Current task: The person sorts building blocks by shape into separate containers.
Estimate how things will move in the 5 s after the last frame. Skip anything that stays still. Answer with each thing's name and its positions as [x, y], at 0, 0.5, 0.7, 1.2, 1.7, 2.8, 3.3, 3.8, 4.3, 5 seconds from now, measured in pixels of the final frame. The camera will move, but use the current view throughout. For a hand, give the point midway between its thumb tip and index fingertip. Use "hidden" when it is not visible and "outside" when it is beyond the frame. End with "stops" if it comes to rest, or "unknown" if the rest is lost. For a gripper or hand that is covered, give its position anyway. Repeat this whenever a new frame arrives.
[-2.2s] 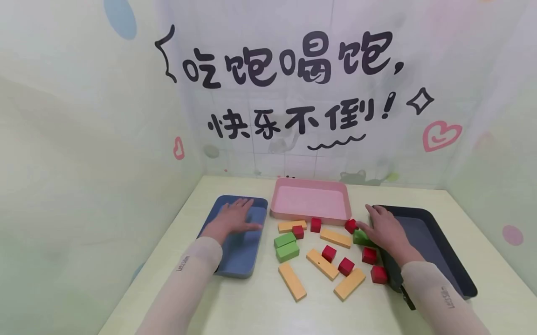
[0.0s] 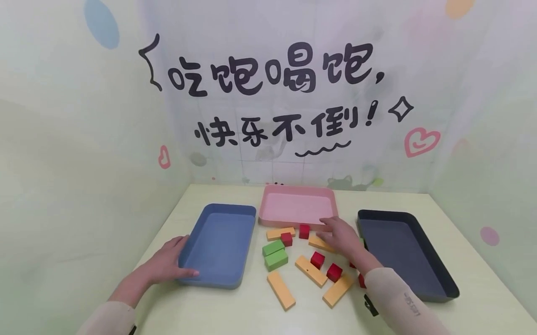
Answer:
green rectangular block: [276, 260] [276, 260] [276, 260] [276, 260] [276, 262] [272, 252] [261, 240] [248, 241] [225, 251] [213, 262]
right hand: [310, 227] [290, 235] [284, 239] [270, 254] [273, 259] [267, 251] [257, 241] [243, 242] [223, 250] [211, 260]

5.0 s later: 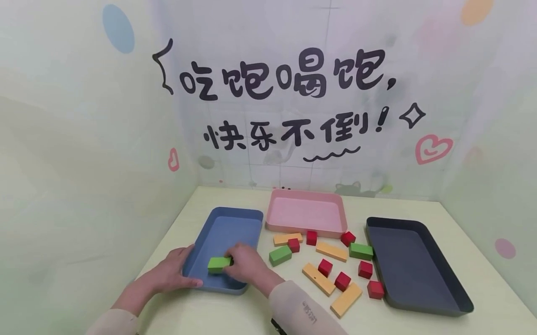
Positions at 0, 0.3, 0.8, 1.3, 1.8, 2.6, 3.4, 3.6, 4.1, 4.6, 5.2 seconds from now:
green rectangular block: [280, 255] [280, 255] [280, 255] [280, 255] [280, 255] [280, 256] [281, 261] [281, 261] [282, 258] [280, 247] [266, 238]
right hand: [219, 263] [216, 266] [225, 255] [250, 241] [279, 242] [273, 252] [276, 259] [277, 259] [276, 255] [274, 246] [260, 236]

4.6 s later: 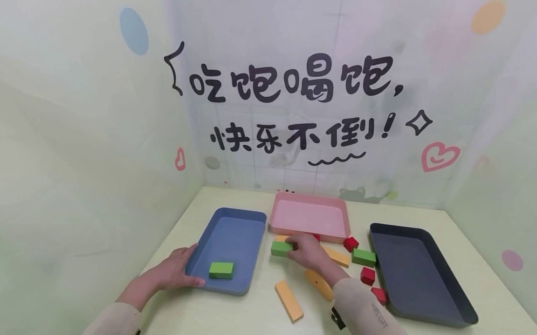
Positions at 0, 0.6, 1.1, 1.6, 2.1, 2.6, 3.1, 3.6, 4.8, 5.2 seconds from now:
green rectangular block: [283, 248] [269, 239] [247, 239] [233, 246] [230, 260] stops
right hand: [277, 248] [263, 238] [242, 239] [229, 245] [225, 250] [238, 241] [285, 227] [342, 226] [357, 254] [356, 256]

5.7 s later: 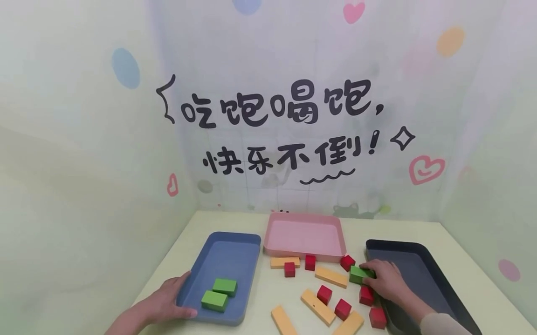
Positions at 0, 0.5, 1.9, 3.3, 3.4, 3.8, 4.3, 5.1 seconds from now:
green rectangular block: [361, 275] [356, 260] [245, 252] [229, 274] stops
right hand: [354, 273] [347, 258] [240, 249] [226, 261] [229, 260] [252, 248] [298, 237] [319, 253]

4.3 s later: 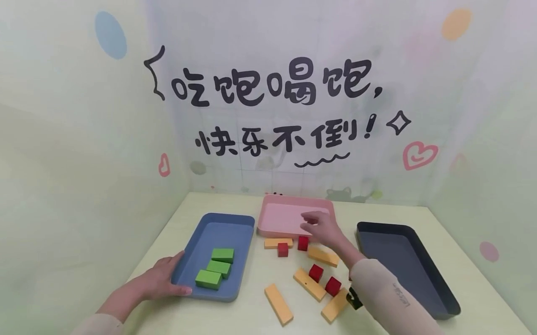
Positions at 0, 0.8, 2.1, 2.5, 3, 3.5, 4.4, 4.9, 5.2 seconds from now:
long yellow block: [279, 304] [279, 304] [279, 304] [279, 304] [279, 301] [281, 294] [304, 235] [309, 218] [308, 216]
left hand: [179, 270] [180, 270] [181, 267] [197, 252] [220, 239] [230, 235] [247, 220] stops
right hand: [293, 221] [312, 237] [277, 282] [272, 303] [272, 310] [277, 295] [299, 239] [305, 222] [304, 220]

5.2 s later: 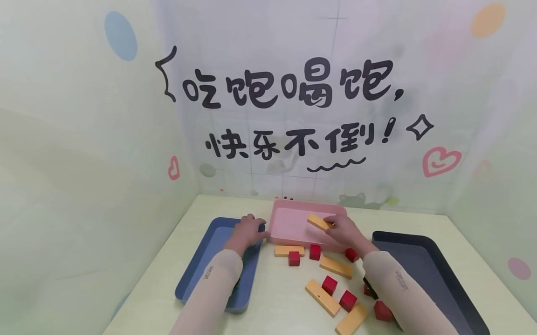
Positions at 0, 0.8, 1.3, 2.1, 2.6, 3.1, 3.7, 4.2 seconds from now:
long yellow block: [321, 223] [316, 224] [301, 226] [291, 233] stops
right hand: [316, 227] [312, 226] [296, 228] [292, 225] [301, 225] [313, 226] [334, 239] [349, 281]

